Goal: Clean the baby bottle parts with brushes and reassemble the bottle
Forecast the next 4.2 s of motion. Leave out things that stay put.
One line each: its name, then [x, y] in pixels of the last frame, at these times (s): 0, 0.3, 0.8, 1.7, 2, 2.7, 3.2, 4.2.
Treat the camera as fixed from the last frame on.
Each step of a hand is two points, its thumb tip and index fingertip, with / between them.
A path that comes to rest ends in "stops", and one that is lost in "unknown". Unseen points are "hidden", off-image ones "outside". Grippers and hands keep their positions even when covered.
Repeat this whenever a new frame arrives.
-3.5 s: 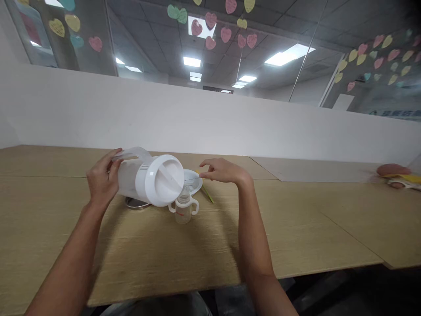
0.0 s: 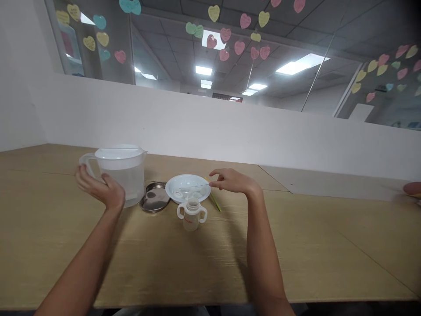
left hand: [133, 176]/[133, 171] [167, 189]/[174, 184] [170, 189]/[175, 186] [169, 193]/[176, 191] [168, 193]/[175, 191] [169, 194]/[175, 192] [172, 188]/[178, 187] [181, 189]/[177, 191]
right hand: [210, 183]/[209, 178] [211, 182]/[211, 177] [201, 184]/[197, 182] [204, 187]/[200, 184] [210, 180]/[206, 177] [214, 176]/[212, 174] [206, 181]/[203, 179] [196, 192]/[195, 190]

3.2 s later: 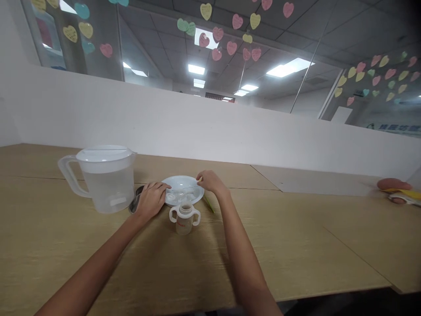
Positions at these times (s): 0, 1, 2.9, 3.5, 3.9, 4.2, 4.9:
yellow sponge brush with green handle: [207, 200] hidden [213, 185] [187, 167] [182, 166] [184, 165] [186, 164]
bottle straw with white weighted end: hidden hidden [192, 190] [176, 163] [171, 161] [171, 164] [173, 162]
left hand: [164, 191]/[170, 189] [174, 191]/[169, 194] [191, 189]/[190, 190] [174, 163]/[174, 169] [169, 159]/[169, 170] [172, 165]/[171, 169] [176, 161]/[174, 169]
right hand: [199, 183]/[196, 181] [188, 194]/[188, 192] [217, 197]/[218, 198] [196, 180]/[196, 184] [192, 180]/[192, 184] [193, 180]/[194, 184] [197, 179]/[195, 182]

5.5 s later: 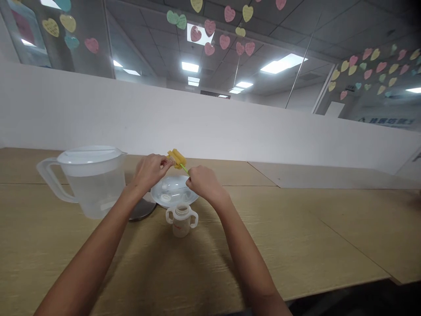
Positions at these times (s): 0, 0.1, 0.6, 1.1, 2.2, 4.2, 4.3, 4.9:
yellow sponge brush with green handle: [182, 164] [182, 164] [190, 173] [191, 174] [187, 174] [188, 172] [191, 171] [185, 170]
bottle straw with white weighted end: [171, 163] [171, 163] [176, 166] [181, 172] hidden [134, 201] stops
clear plastic bottle cap: hidden hidden hidden hidden hidden [176, 187] [173, 182] [166, 166]
left hand: [173, 162]/[169, 166] [173, 163]/[169, 165] [176, 166]/[174, 166] [186, 171]/[181, 180] [147, 180]/[143, 176] [177, 192]/[179, 186] [175, 183]/[177, 175] [170, 158]/[173, 160]
right hand: [193, 179]/[192, 181] [193, 179]/[192, 181] [201, 185]/[199, 188] [202, 185]/[198, 190] [203, 186]/[197, 189] [204, 184]/[196, 186] [206, 183]/[197, 180] [205, 181]/[192, 173]

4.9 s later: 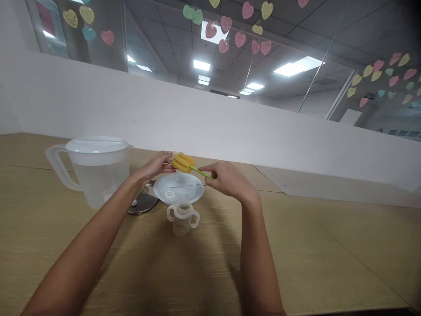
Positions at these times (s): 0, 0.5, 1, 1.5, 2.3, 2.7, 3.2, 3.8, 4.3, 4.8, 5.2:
yellow sponge brush with green handle: [190, 167] [192, 166] [185, 164] [186, 164] [185, 163] [185, 165] [187, 166] [185, 165] [197, 156] [198, 163] [198, 164]
clear plastic bottle cap: [171, 162] [182, 159] [176, 157] [176, 154] [177, 147] [180, 148] [182, 150] [180, 151] [148, 157] [137, 186] [146, 189]
left hand: [176, 154]/[179, 156] [184, 167]/[183, 155] [177, 150]/[171, 158] [178, 154]/[173, 156] [178, 167]/[177, 154] [177, 159]/[177, 148] [177, 161]/[175, 147] [175, 167]/[181, 152] [151, 164]/[149, 155] [140, 188]/[149, 177] [145, 190]/[154, 174]
right hand: [210, 180]/[197, 171] [206, 177]/[193, 171] [201, 174]/[190, 166] [201, 174]/[191, 167] [203, 173]/[192, 166] [202, 174]/[191, 167] [201, 174]/[190, 168] [200, 173]/[189, 166] [210, 167]/[201, 160] [211, 172]/[202, 166] [212, 174]/[202, 167]

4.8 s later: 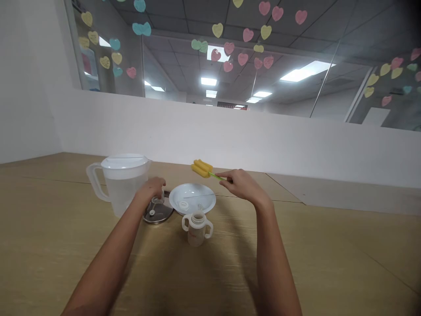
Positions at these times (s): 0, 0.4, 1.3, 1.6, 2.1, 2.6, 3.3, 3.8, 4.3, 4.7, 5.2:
yellow sponge brush with green handle: [210, 173] [210, 174] [210, 176] [211, 175] [211, 175] [214, 175] [213, 183] stops
clear plastic bottle cap: [159, 196] [166, 199] [173, 200] stops
clear silicone bottle nipple: [201, 206] [201, 206] [201, 206] [201, 206] [202, 201] [198, 193] [199, 176] stops
left hand: [158, 197]/[165, 187] [162, 199]/[170, 184] [166, 197]/[172, 184] [188, 191]/[190, 187] [200, 204]/[203, 204] [198, 195]/[197, 196] [197, 174]/[193, 175] [197, 177]/[195, 177] [194, 179]/[194, 178] [197, 178]/[194, 178] [196, 178]/[192, 180]

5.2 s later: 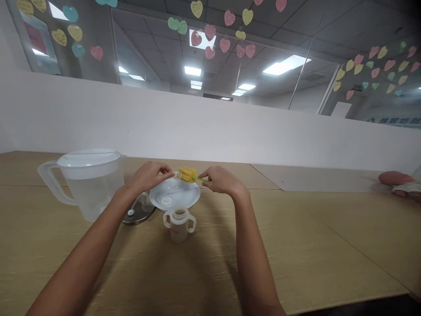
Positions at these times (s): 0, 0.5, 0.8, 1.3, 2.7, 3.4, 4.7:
yellow sponge brush with green handle: [195, 178] [194, 179] [195, 179] [193, 180] [190, 175] [190, 174] [185, 176]
clear silicone bottle nipple: [176, 175] [178, 176] [177, 176] [176, 175] [174, 173] [175, 169] [142, 197]
left hand: [175, 174]/[172, 176] [176, 173]/[170, 179] [176, 174]/[168, 181] [176, 177]/[175, 176] [179, 169]/[167, 185] [179, 172]/[180, 169] [142, 198]/[143, 198]
right hand: [204, 183]/[198, 177] [205, 184]/[197, 178] [204, 184]/[197, 178] [203, 184]/[197, 178] [199, 181]/[192, 178] [199, 180]/[195, 183] [199, 183]/[195, 189]

